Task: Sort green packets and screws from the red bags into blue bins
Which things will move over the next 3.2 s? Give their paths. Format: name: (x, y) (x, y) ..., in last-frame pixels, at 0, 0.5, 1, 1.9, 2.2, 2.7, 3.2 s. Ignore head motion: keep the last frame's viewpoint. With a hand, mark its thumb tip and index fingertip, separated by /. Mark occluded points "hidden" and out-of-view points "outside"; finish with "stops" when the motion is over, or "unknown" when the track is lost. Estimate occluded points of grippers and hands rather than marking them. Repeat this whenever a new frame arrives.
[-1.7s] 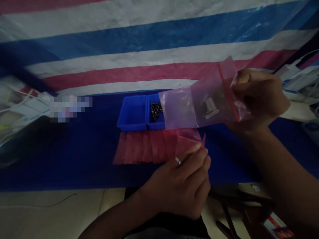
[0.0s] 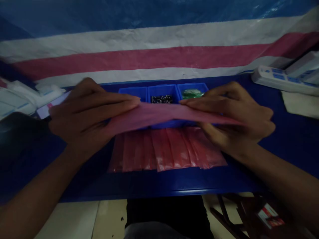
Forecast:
translucent red zip bag with small parts: (167, 114) (162, 116) (157, 118) (139, 107) (122, 97) (146, 112) (153, 104)

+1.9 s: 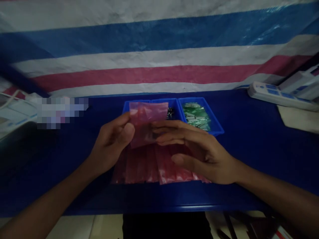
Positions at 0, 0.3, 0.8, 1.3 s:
translucent red zip bag with small parts: (148, 123) (131, 111) (153, 126) (160, 120)
right hand: (171, 158)/(157, 147) (181, 128)/(176, 130) (168, 137)/(170, 127) (177, 126)/(177, 126)

